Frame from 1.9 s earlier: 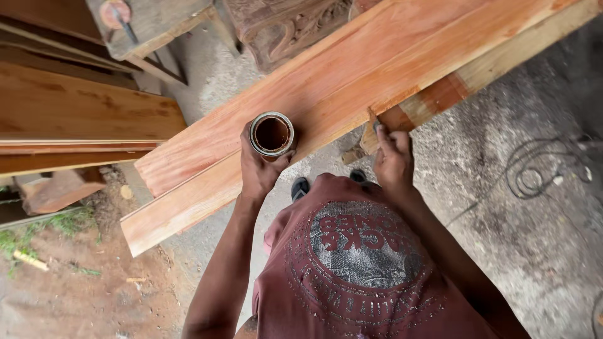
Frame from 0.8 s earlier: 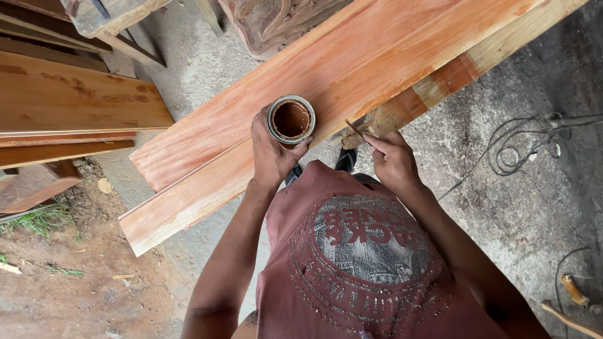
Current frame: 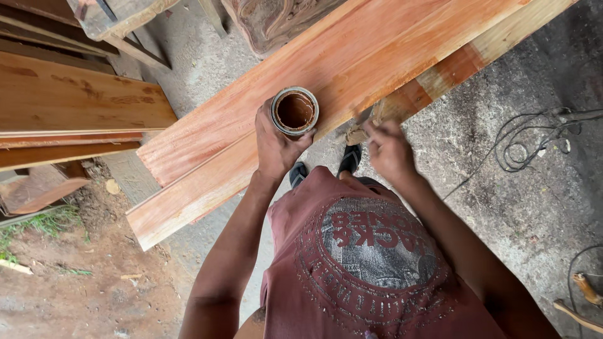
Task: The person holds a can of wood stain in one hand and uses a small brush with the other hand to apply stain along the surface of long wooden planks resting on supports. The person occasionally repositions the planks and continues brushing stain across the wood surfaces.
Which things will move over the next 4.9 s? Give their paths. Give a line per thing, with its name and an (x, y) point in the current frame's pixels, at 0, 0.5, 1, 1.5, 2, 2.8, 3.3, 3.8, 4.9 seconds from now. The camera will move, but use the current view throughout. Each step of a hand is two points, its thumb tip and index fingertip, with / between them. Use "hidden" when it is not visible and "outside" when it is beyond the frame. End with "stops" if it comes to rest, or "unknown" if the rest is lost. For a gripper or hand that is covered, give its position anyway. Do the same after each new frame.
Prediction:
open yellow can of wood stain: (295, 112) (295, 112) (298, 113) (298, 112) (298, 108) (302, 110) (300, 111) (301, 109) (266, 189)
small dark-handled applicator with metal blade: (368, 131) (345, 134) (362, 130) (378, 113) (342, 132) (354, 140) (358, 136) (366, 135) (362, 124)
left hand: (313, 131)/(281, 97) (313, 130)/(278, 98) (316, 132)/(281, 99) (316, 132)/(281, 99) (318, 127)/(285, 95) (319, 130)/(286, 95) (316, 130)/(281, 96) (317, 130)/(284, 94) (288, 196)/(242, 178)
right hand: (369, 143)/(364, 125) (356, 150)/(348, 133) (370, 141)/(364, 126) (375, 133)/(370, 120) (356, 148)/(350, 131) (371, 148)/(363, 134) (364, 147)/(356, 133) (372, 149)/(365, 134) (376, 129)/(364, 118)

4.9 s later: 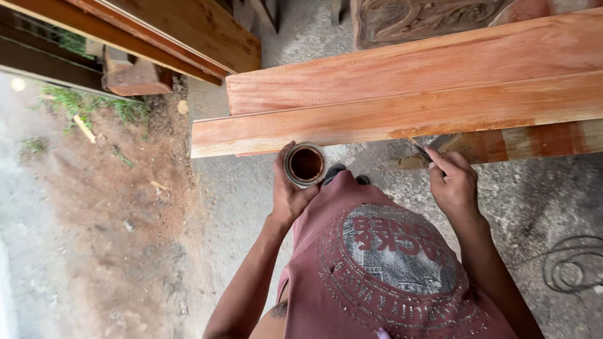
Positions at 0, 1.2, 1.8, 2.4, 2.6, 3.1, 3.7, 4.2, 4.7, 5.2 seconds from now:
open yellow can of wood stain: (304, 165) (318, 153) (314, 137) (298, 127) stops
small dark-handled applicator with metal blade: (424, 153) (336, 158) (360, 162) (396, 154) (407, 158) (388, 158) (389, 154) (404, 161) (425, 156) (419, 152)
left hand: (320, 181)/(289, 144) (309, 174)/(312, 128) (316, 159)/(302, 113) (312, 149)/(287, 106) stops
right hand: (435, 165)/(429, 149) (341, 165)/(337, 155) (376, 175)/(376, 164) (404, 174)/(402, 159) (410, 174)/(410, 160) (395, 174)/(396, 159) (391, 172)/(392, 159) (406, 177)/(403, 165) (422, 174)/(424, 161) (422, 167)/(424, 156)

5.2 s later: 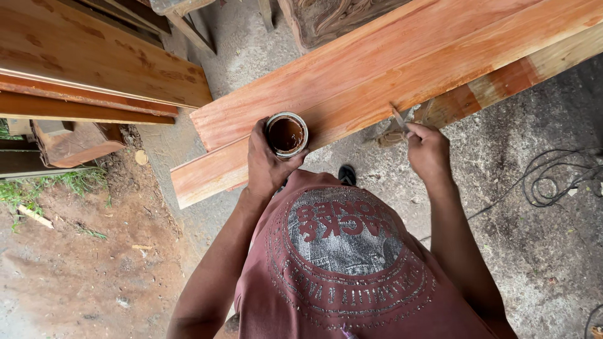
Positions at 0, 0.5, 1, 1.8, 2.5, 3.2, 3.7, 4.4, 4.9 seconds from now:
open yellow can of wood stain: (285, 136) (284, 136) (283, 137) (271, 140) (380, 96) (460, 49) (564, 6) outside outside
small dark-handled applicator with metal blade: (401, 121) (386, 137) (380, 148) (417, 151) (513, 153) (560, 89) outside outside (600, 21)
left hand: (305, 153)/(265, 119) (304, 154)/(264, 120) (302, 154)/(264, 120) (289, 161)/(258, 130) (386, 120)/(354, 88) (459, 74)/(424, 39) (555, 36)/outside (546, 20)/outside (544, 22)/outside
right hand: (409, 134)/(406, 124) (395, 148)/(391, 140) (388, 158)/(386, 149) (419, 165)/(422, 150) (512, 168)/(512, 155) (562, 103)/(564, 89) outside outside outside

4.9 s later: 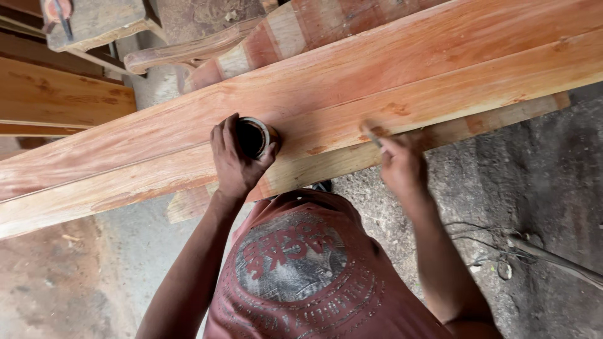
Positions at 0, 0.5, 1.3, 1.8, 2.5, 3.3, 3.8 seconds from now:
open yellow can of wood stain: (254, 138) (255, 139) (298, 84) stops
small dark-handled applicator with metal blade: (376, 139) (389, 153) (401, 186) (371, 206) (367, 221) (353, 168) (333, 161)
left hand: (273, 145)/(235, 114) (273, 147)/(230, 114) (317, 96)/(277, 50) (281, 172)/(263, 119) (281, 175)/(269, 133) (282, 175)/(272, 136) (268, 172)/(260, 142)
right hand: (385, 153)/(382, 142) (397, 164)/(395, 158) (408, 199)/(410, 191) (375, 219)/(379, 211) (367, 233)/(371, 225) (360, 179)/(362, 171) (341, 169)/(341, 159)

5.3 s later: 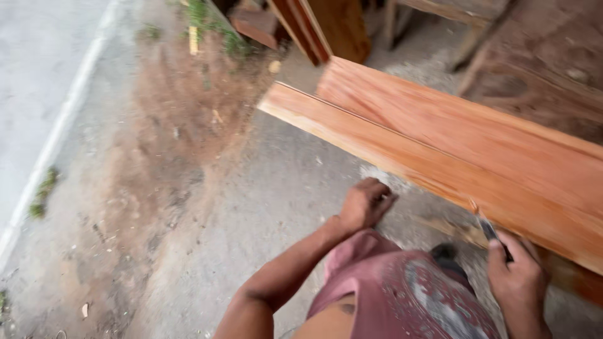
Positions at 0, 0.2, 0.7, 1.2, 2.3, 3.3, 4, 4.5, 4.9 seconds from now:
small dark-handled applicator with metal blade: (488, 229) (461, 217) (424, 243) (403, 237) (388, 209) (497, 270) (596, 315) (587, 330) outside
long narrow reddish wooden plank: (490, 196) (490, 196) (490, 196) (490, 196) (446, 199) (448, 191) (504, 209) (500, 198) (544, 238)
left hand: (394, 198)/(387, 197) (380, 192)/(381, 188) (350, 232)/(348, 225) (338, 192)/(343, 181) (314, 144)/(331, 134) (285, 158)/(285, 153) (334, 145)/(310, 147) (367, 134)/(350, 126) (446, 172)/(455, 144)
right hand: (495, 243)/(499, 238) (467, 228)/(472, 221) (427, 254)/(432, 241) (403, 247)/(411, 240) (381, 225)/(390, 215) (533, 264)/(527, 261) (581, 283)/(580, 287) (563, 306)/(565, 306) outside

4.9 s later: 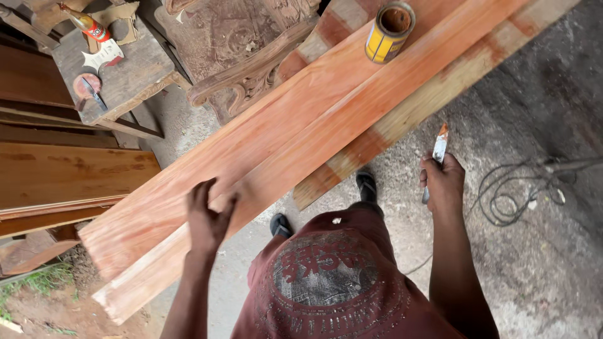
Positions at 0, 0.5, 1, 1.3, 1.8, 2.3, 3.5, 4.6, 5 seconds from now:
open yellow can of wood stain: (389, 33) (376, 42) (300, 94) stops
small dark-handled applicator with metal blade: (438, 154) (452, 109) (432, 70) (407, 67) (421, 60) (403, 72) (388, 66) (418, 61) (404, 68)
left hand: (234, 196)/(215, 178) (392, 70)/(355, 33) (322, 96)/(283, 89) (325, 101)/(285, 95) stops
right hand: (425, 158)/(425, 156) (458, 116)/(457, 109) (448, 76)/(439, 67) (428, 70)/(413, 61) (439, 69)/(428, 57) (417, 82)/(408, 72) (391, 65)/(386, 65) (430, 75)/(421, 59) (412, 80)/(406, 67)

